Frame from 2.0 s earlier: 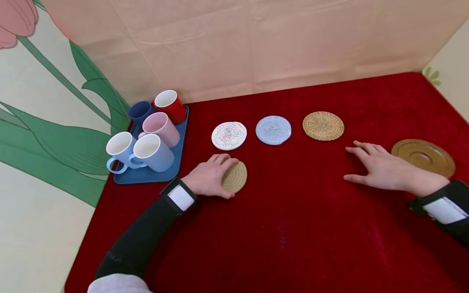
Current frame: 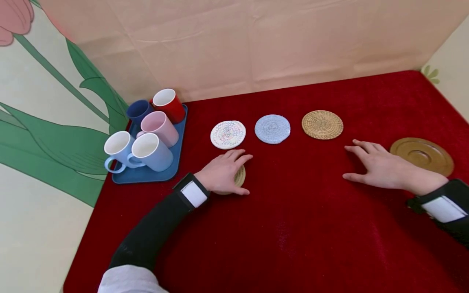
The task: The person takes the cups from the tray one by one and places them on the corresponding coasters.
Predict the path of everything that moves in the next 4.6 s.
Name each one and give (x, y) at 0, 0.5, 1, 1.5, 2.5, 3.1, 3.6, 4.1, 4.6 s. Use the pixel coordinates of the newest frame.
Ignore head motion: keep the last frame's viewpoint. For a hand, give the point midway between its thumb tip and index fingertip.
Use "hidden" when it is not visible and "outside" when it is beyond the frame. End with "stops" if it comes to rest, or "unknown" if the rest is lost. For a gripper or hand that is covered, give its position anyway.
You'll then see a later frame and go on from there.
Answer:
brown wooden coaster: (421, 158) (421, 158) (421, 158) (420, 157) (397, 155) (374, 156) (349, 159) (327, 162) (309, 166)
right hand: (356, 162) (365, 157) (409, 148) (419, 149) (395, 152) (371, 155) (348, 160) (326, 164) (308, 167)

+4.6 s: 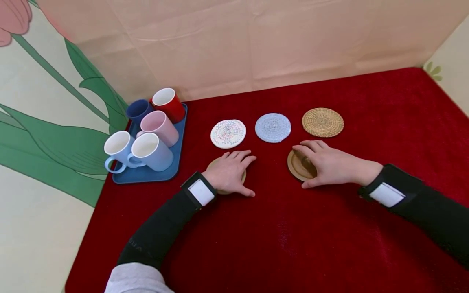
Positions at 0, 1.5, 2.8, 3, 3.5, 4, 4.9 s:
brown wooden coaster: (310, 165) (282, 172) (276, 173) stops
right hand: (309, 166) (283, 175) (277, 175) (277, 176) (277, 176) (300, 170) unknown

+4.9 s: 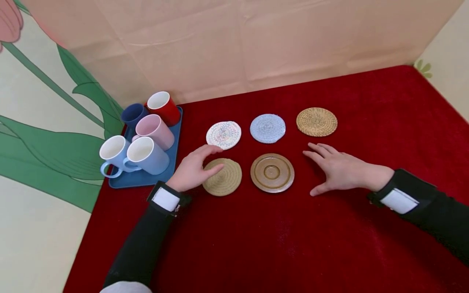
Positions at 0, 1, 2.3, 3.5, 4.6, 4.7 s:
light blue mug: (148, 155) (148, 155) (152, 159) (156, 142) (202, 124) (204, 123)
left hand: (234, 158) (136, 156) (152, 172) (156, 160) (213, 137) (215, 136)

